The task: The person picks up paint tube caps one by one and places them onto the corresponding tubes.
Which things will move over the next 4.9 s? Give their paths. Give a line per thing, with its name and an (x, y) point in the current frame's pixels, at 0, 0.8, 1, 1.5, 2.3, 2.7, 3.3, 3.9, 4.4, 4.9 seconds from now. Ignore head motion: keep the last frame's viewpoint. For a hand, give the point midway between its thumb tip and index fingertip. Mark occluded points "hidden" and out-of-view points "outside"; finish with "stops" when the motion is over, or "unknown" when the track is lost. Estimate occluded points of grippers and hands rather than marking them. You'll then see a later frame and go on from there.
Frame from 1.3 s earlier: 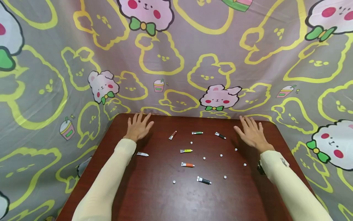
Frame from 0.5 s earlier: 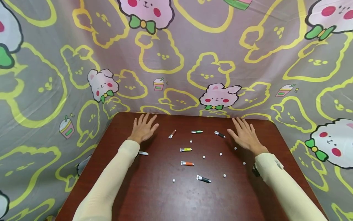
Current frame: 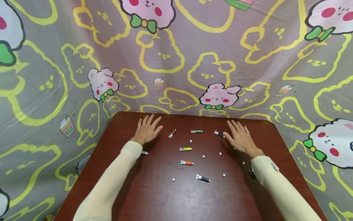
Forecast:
left hand: (161, 122) (166, 124) (167, 125) (169, 126) (172, 129) (172, 132) (172, 133) (171, 133) (171, 132) (174, 134)
right hand: (226, 127) (219, 132) (217, 135) (216, 141) (216, 150) (217, 152) (218, 152) (218, 152) (216, 149) (214, 148)

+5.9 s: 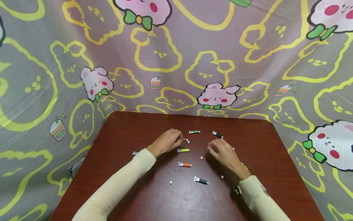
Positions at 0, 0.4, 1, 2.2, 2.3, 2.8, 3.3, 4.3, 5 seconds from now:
brown paint tube: (183, 139) (186, 141) (189, 145) (194, 152) stops
small white cap: (209, 147) (209, 146) (206, 148) (201, 152) (200, 152) hidden hidden hidden (199, 151)
left hand: (181, 140) (184, 142) (187, 146) (192, 152) stops
right hand: (209, 148) (208, 147) (205, 149) (199, 154) (198, 154) (197, 155) (198, 154) stops

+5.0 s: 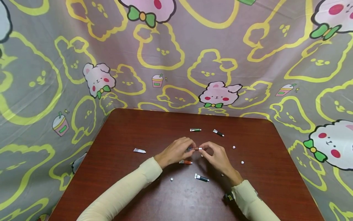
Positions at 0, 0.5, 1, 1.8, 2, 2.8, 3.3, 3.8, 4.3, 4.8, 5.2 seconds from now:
brown paint tube: (195, 149) (195, 149) (196, 149) (195, 151) (191, 149) (173, 143) (169, 143) (169, 143) (166, 144) stops
small white cap: (200, 149) (200, 149) (201, 149) (199, 151) (195, 149) (176, 142) (172, 143) stops
left hand: (194, 150) (195, 150) (195, 150) (194, 152) (190, 150) (172, 143) (167, 143) (167, 143) (170, 143) (180, 142) (186, 146)
right hand: (200, 150) (200, 149) (201, 150) (200, 152) (200, 152) (208, 161) (211, 164) (214, 167) (219, 169) (222, 170) (222, 172)

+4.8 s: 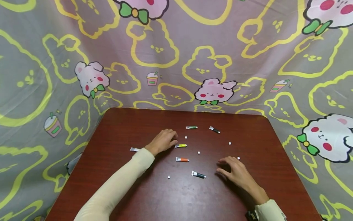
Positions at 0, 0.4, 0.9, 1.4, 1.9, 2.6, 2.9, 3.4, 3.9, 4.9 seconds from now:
yellow paint tube: (181, 145) (181, 145) (183, 146) (183, 146) (184, 147) (190, 151) (192, 152) (192, 154) (193, 155) (195, 157)
small white cap: (219, 171) (219, 171) (219, 171) (219, 170) (216, 167) (212, 162) (210, 160) (207, 158) (206, 158) (201, 158)
left hand: (177, 141) (183, 144) (183, 147) (183, 147) (184, 148) (190, 151) (192, 153) (192, 155) (193, 157) (195, 159)
right hand: (218, 166) (218, 169) (219, 172) (219, 172) (217, 168) (212, 163) (211, 161) (206, 159) (204, 158) (201, 159)

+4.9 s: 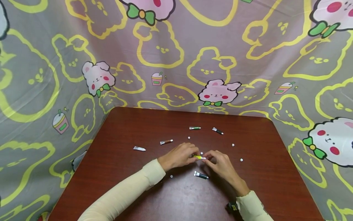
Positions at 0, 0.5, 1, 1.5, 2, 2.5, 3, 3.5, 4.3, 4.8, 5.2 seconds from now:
yellow paint tube: (198, 157) (198, 157) (199, 157) (199, 157) (199, 157) (200, 157) (201, 157) (200, 156) (201, 157) (193, 155) (183, 153)
small white cap: (204, 158) (203, 158) (204, 158) (204, 157) (204, 157) (204, 158) (205, 158) hidden hidden (198, 155) (187, 153)
left hand: (198, 159) (198, 159) (200, 159) (200, 159) (201, 159) (200, 159) (201, 159) (201, 159) (202, 160) (194, 157) (184, 155)
right hand: (203, 159) (202, 159) (204, 158) (204, 159) (205, 159) (205, 160) (205, 160) (205, 159) (206, 159) (208, 159) (214, 161)

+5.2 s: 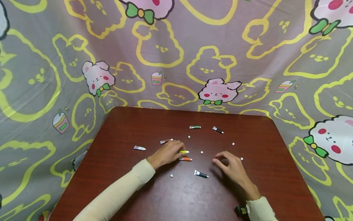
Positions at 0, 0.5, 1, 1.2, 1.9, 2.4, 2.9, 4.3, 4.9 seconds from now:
yellow paint tube: (184, 152) (178, 151) (176, 150) (176, 150) hidden hidden hidden (171, 151) (171, 151)
orange paint tube: (186, 159) (186, 159) (186, 159) (186, 159) (186, 159) (189, 159) (188, 159) (196, 158) (200, 160)
small white cap: (188, 152) (181, 151) (180, 150) (180, 151) hidden hidden hidden hidden hidden
small white cap: (242, 158) (242, 158) (242, 158) (242, 158) (242, 158) (242, 158) (241, 158) (229, 159) (219, 159)
left hand: (184, 154) (177, 153) (177, 152) (176, 152) (186, 155) (189, 160) (190, 160) (197, 160) (201, 161)
right hand: (215, 160) (226, 162) (236, 165) (240, 166) (244, 170) (244, 162) (241, 160) (229, 159) (219, 161)

